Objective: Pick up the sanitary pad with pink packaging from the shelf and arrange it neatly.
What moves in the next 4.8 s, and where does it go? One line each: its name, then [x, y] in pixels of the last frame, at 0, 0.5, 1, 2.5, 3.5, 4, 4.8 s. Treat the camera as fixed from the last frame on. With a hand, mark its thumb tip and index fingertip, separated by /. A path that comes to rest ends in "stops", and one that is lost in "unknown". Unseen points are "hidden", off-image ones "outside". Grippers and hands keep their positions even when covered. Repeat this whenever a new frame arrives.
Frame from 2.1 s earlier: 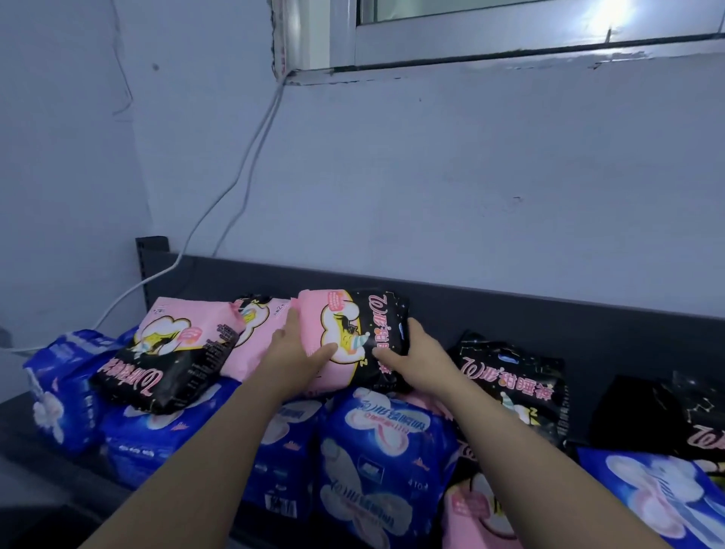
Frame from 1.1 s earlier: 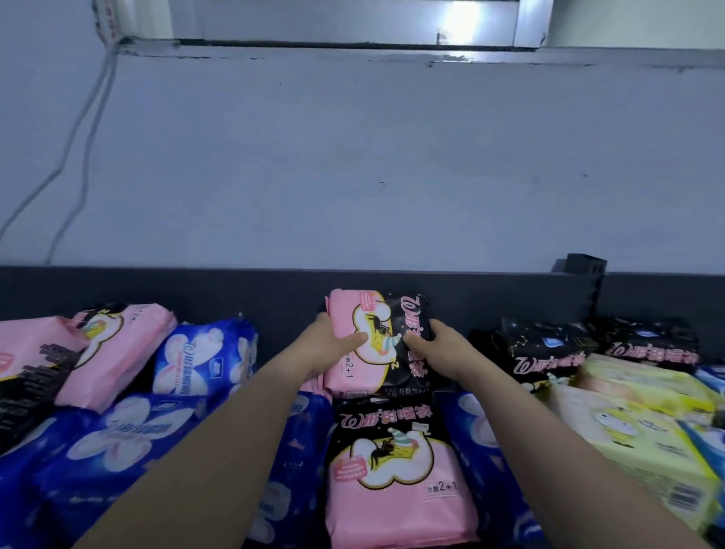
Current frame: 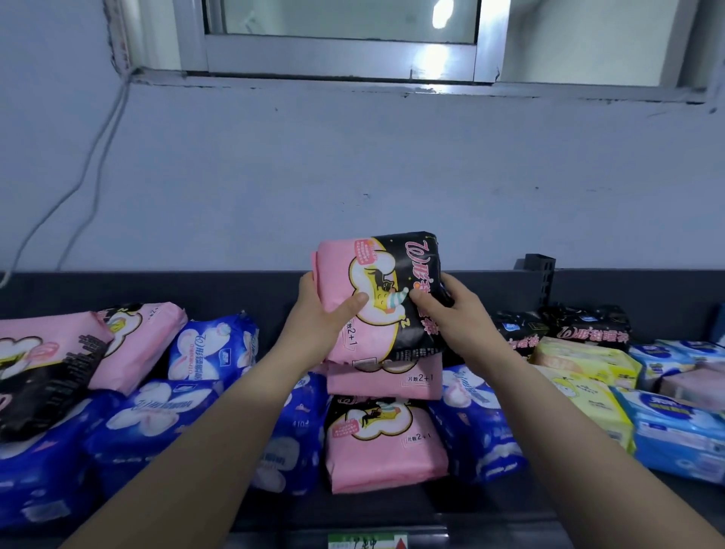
pink and black sanitary pad pack: [379, 297] [391, 389] [411, 388] [476, 314] hidden hidden hidden
pink and black sanitary pad pack: [385, 379] [401, 491] [415, 481] [513, 450] hidden hidden hidden
pink and black sanitary pad pack: [385, 441] [385, 441] [382, 477] [391, 418] hidden hidden hidden
left hand: [361, 295]/[330, 273] [373, 385]/[342, 356] [404, 385]/[384, 406] [443, 316]/[428, 329] unknown
right hand: [413, 289]/[413, 280] [432, 377]/[427, 368] [442, 378]/[438, 377] [509, 311]/[467, 309] unknown

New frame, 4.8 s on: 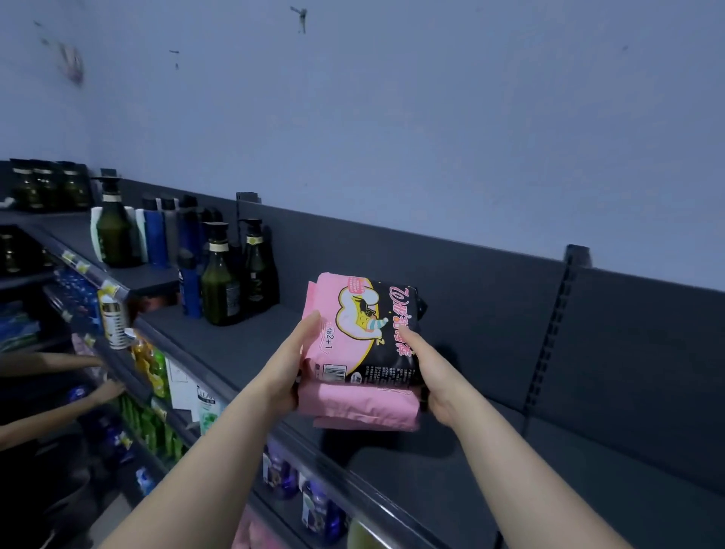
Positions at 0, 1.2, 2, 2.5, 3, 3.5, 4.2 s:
pink and black sanitary pad pack: [362, 331] [274, 269] [264, 270] hidden hidden hidden hidden
pink and black sanitary pad pack: [358, 402] [272, 309] [261, 301] hidden hidden hidden hidden
pink and black sanitary pad pack: [362, 424] [289, 332] [291, 323] hidden hidden hidden hidden
left hand: [326, 316]/[348, 334] [266, 284]/[269, 291] [412, 353]/[423, 339] outside unknown
right hand: [396, 330]/[378, 347] [289, 271]/[325, 283] [438, 376]/[466, 361] unknown

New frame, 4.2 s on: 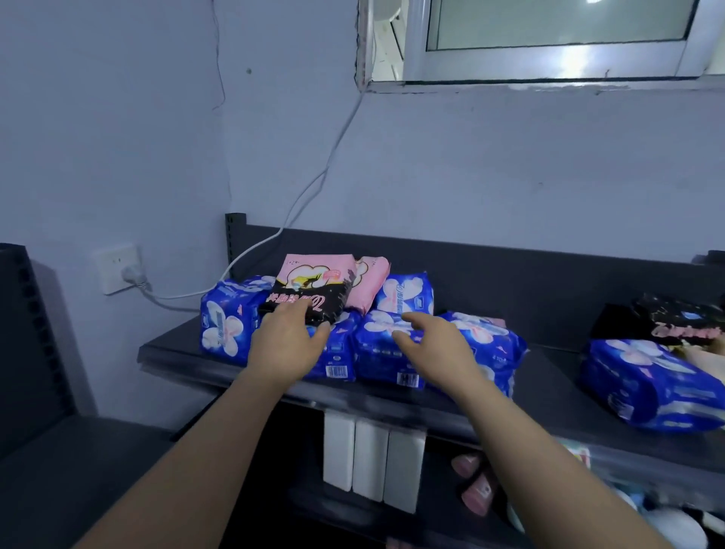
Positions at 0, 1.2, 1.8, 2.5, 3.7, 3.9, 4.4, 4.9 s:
pink and black sanitary pad pack: [310, 288] [291, 263] [378, 256] [402, 282] [394, 287] [391, 288] [430, 267] [441, 264]
pink and black sanitary pad pack: [367, 281] [358, 273] [465, 277] [479, 298] [475, 290] [475, 290] [468, 280] [480, 274]
pink and black sanitary pad pack: hidden [487, 337] [487, 337] [487, 337] [487, 326] [481, 316] [481, 300] [479, 298]
left hand: [326, 320]/[309, 301] [292, 277]/[275, 258] [373, 270]/[364, 241] [478, 290]/[451, 272] [458, 292]/[438, 286] [425, 302]/[393, 278] [459, 281]/[423, 262] [473, 288]/[431, 253]
right hand: [397, 329]/[402, 310] [373, 282]/[377, 258] [489, 285]/[494, 261] [509, 283]/[508, 277] [513, 310]/[525, 291] [512, 300]/[529, 277] [496, 286]/[499, 285] [495, 279]/[499, 277]

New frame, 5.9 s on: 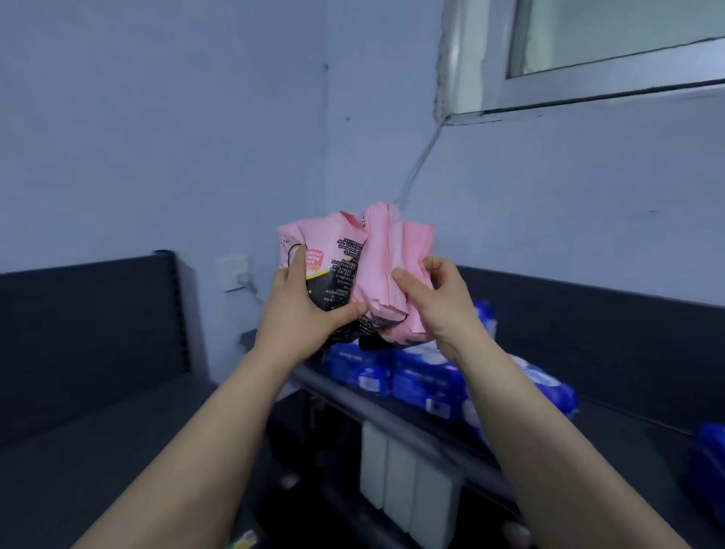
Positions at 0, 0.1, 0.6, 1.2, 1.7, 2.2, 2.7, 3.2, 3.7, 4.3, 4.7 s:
pink and black sanitary pad pack: [323, 266] [247, 278] outside hidden hidden hidden hidden hidden hidden hidden hidden
pink and black sanitary pad pack: [381, 272] [314, 283] outside hidden hidden hidden hidden hidden hidden hidden hidden
pink and black sanitary pad pack: [415, 281] [351, 293] outside hidden hidden hidden hidden hidden hidden hidden hidden
left hand: [369, 306]/[311, 244] [300, 322]/[242, 256] outside unknown
right hand: [392, 273]/[413, 272] [329, 286]/[352, 283] outside unknown

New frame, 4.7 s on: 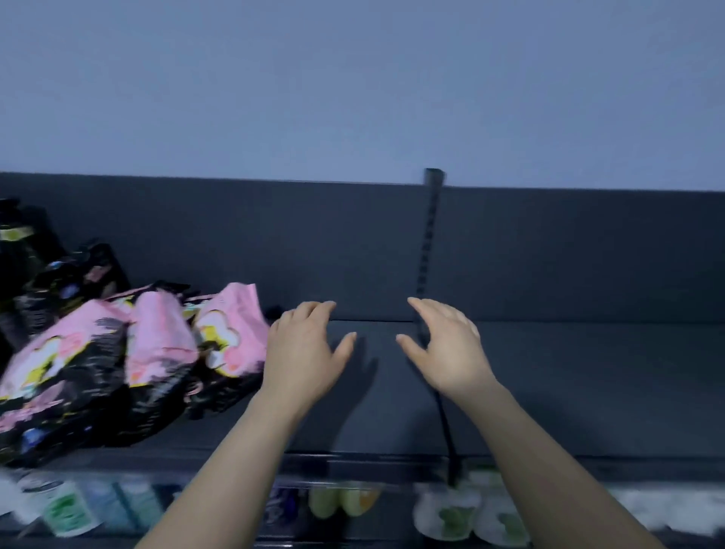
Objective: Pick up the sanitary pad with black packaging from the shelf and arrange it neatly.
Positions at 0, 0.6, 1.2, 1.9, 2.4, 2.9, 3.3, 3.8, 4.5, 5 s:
left hand: [352, 332]/[330, 303] outside unknown
right hand: [401, 328]/[411, 290] outside unknown

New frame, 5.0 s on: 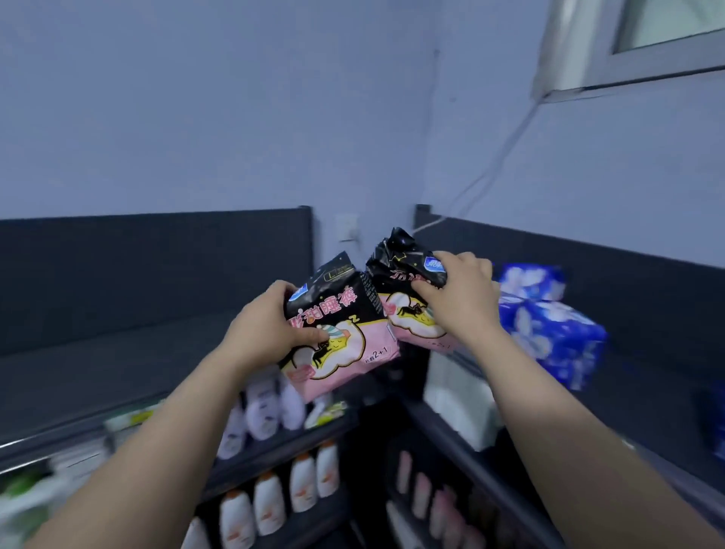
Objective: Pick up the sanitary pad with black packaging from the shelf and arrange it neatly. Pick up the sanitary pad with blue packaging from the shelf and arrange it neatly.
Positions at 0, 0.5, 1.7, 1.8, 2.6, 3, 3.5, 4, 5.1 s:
black and pink sanitary pad pack: [338, 328] outside outside outside outside outside outside outside hidden
black and pink sanitary pad pack: [408, 291] [94, 319] outside outside outside outside outside outside hidden
left hand: [329, 337]/[303, 303] outside unknown
right hand: [412, 277]/[429, 255] [93, 295]/[115, 267] outside outside outside outside outside outside [157, 540]/[208, 492]

